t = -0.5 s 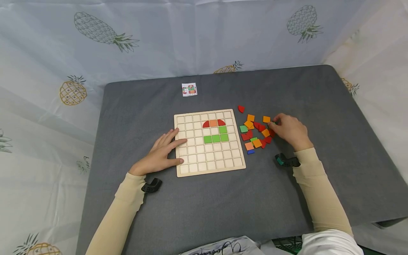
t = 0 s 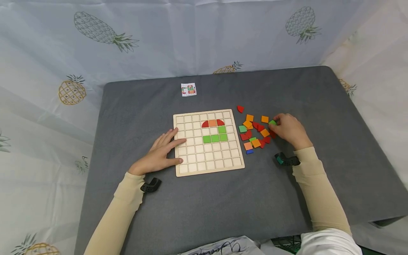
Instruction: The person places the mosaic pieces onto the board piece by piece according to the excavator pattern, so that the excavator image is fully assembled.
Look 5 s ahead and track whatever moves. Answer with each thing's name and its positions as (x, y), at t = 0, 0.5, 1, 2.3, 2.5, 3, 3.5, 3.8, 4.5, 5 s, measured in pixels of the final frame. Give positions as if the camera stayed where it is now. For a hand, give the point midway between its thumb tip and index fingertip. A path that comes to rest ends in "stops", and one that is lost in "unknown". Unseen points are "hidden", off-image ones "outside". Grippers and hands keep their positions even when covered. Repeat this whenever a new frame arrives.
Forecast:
green square tile: (272, 123) (262, 114) (236, 109) (207, 129) stops
right hand: (274, 123) (263, 115) (235, 110) (203, 130) (202, 131) (202, 133) (203, 133) (208, 130) (229, 116) (239, 109)

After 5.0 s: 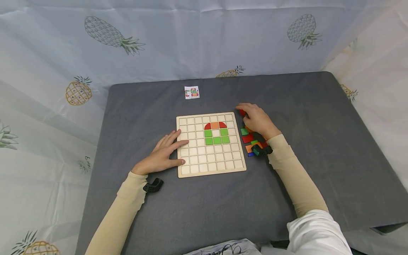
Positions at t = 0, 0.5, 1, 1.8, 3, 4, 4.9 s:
red quarter-circle tile: (242, 113) (243, 114) (238, 114) (212, 132) (217, 133) stops
right hand: (241, 111) (240, 114) (235, 115) (213, 130) (223, 128) (249, 144) (250, 152)

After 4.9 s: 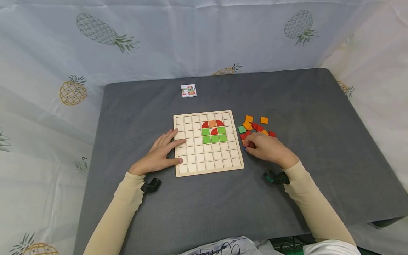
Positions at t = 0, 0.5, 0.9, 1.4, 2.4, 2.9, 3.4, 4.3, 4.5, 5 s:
blue semicircle tile: (246, 149) (245, 139) (242, 127) (240, 127) (231, 123) (231, 130) stops
salmon square tile: (245, 143) (243, 134) (242, 123) (240, 116) hidden hidden hidden (241, 117) stops
orange square tile: (247, 125) (247, 125) (247, 119) (247, 111) stops
mint green square tile: (242, 130) (241, 124) (243, 117) (243, 111) stops
red quarter-circle tile: (243, 136) (239, 129) (237, 118) (236, 113) stops
right hand: (247, 150) (245, 139) (243, 127) (239, 127) (232, 121) (232, 128) (229, 128) (246, 117) (248, 116) (242, 121)

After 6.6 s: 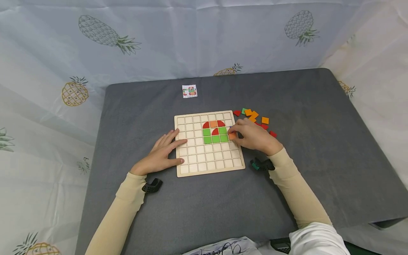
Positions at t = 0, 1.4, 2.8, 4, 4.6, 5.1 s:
orange square tile: (248, 112) (248, 112) (248, 112) (245, 115) (226, 140) (225, 146)
right hand: (232, 138) (234, 127) (261, 112) (246, 114) (227, 141) (225, 147)

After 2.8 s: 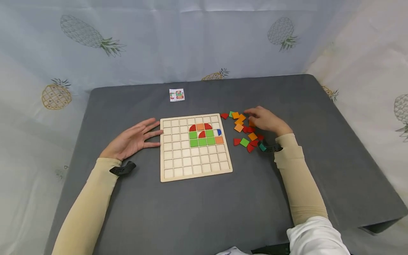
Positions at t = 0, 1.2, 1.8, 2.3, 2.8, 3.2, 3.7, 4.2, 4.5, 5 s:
orange square tile: (235, 115) (230, 116) (213, 141) (211, 148) stops
orange square tile: (242, 118) (242, 118) (242, 118) (242, 118) (242, 118) (242, 118) (242, 118) (232, 118) (232, 118) (223, 119)
left hand: (148, 121) (151, 124) (151, 123) (158, 128) (162, 139) unknown
right hand: (247, 114) (232, 116) (214, 142) (211, 148) (211, 148) (211, 146) (235, 116) (234, 115) (232, 115) (224, 118)

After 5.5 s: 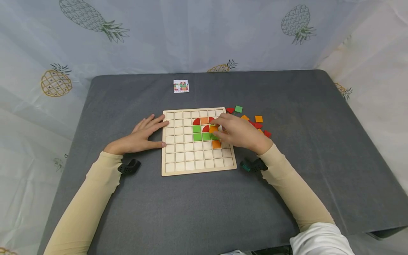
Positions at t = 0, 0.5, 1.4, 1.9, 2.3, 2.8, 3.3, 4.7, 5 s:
orange square tile: (214, 128) (207, 143) stops
orange square tile: (245, 118) (245, 118) (245, 118) (244, 118) (244, 118) (244, 118) (241, 118) (217, 152) (217, 152)
right hand: (212, 131) (205, 146) (205, 146) (221, 124) (240, 112) (244, 119) (240, 117) (217, 155) (216, 155)

